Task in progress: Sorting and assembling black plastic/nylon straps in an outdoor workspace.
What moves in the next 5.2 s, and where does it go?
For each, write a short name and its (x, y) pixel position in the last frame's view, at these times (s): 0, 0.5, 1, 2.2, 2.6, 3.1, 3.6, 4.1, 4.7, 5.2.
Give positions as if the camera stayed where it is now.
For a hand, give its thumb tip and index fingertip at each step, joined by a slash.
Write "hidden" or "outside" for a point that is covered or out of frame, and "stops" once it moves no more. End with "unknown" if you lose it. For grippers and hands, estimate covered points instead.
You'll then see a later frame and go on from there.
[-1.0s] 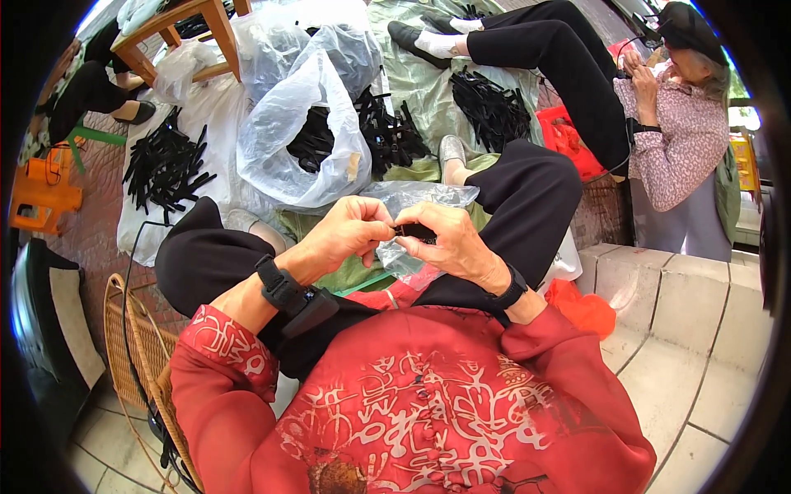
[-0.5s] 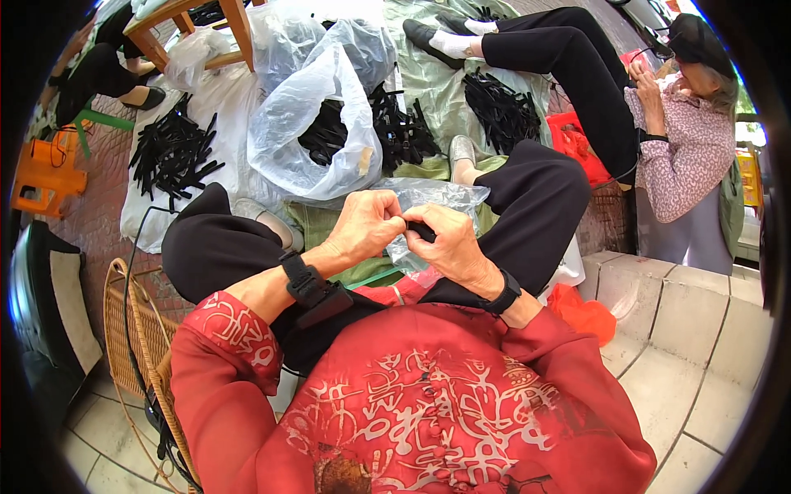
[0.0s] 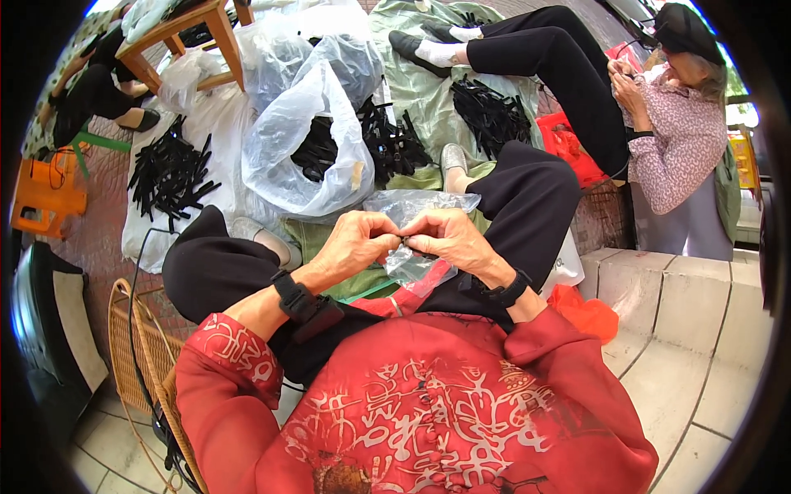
black nylon strap with small buckle: (407, 242) (405, 243) (404, 235) (405, 231) (410, 242) (422, 237) (413, 228) (403, 216) (400, 208) (402, 196)
left hand: (397, 242)/(397, 243) (394, 236)/(401, 238) (401, 223)/(413, 228) (412, 236)/(400, 224) (410, 256)/(401, 248) (415, 253)/(406, 251) (408, 245)/(419, 241) (407, 239)/(416, 219) (408, 230)/(414, 217) (409, 217)/(415, 199)
right hand: (411, 240)/(404, 236) (406, 243)/(405, 239) (417, 231)/(420, 227) (417, 241)/(411, 245) (424, 231)/(418, 233) (434, 217)/(430, 219) (427, 208)/(416, 188) (430, 209)/(417, 215) (422, 211)/(431, 218) (430, 192)/(424, 204)

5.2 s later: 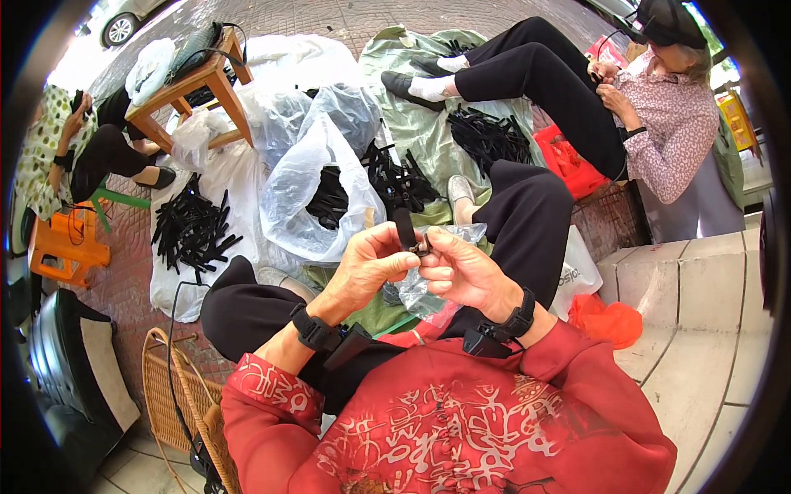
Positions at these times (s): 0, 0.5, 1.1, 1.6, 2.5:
left hand: (417, 257)/(420, 240) (412, 255)/(410, 244) (418, 269)/(411, 245) (412, 263)/(407, 259) (409, 256)/(406, 248)
right hand: (433, 231)/(429, 242) (423, 239)/(424, 244) (428, 255)/(418, 247) (423, 263)/(421, 252) (425, 238)/(427, 238)

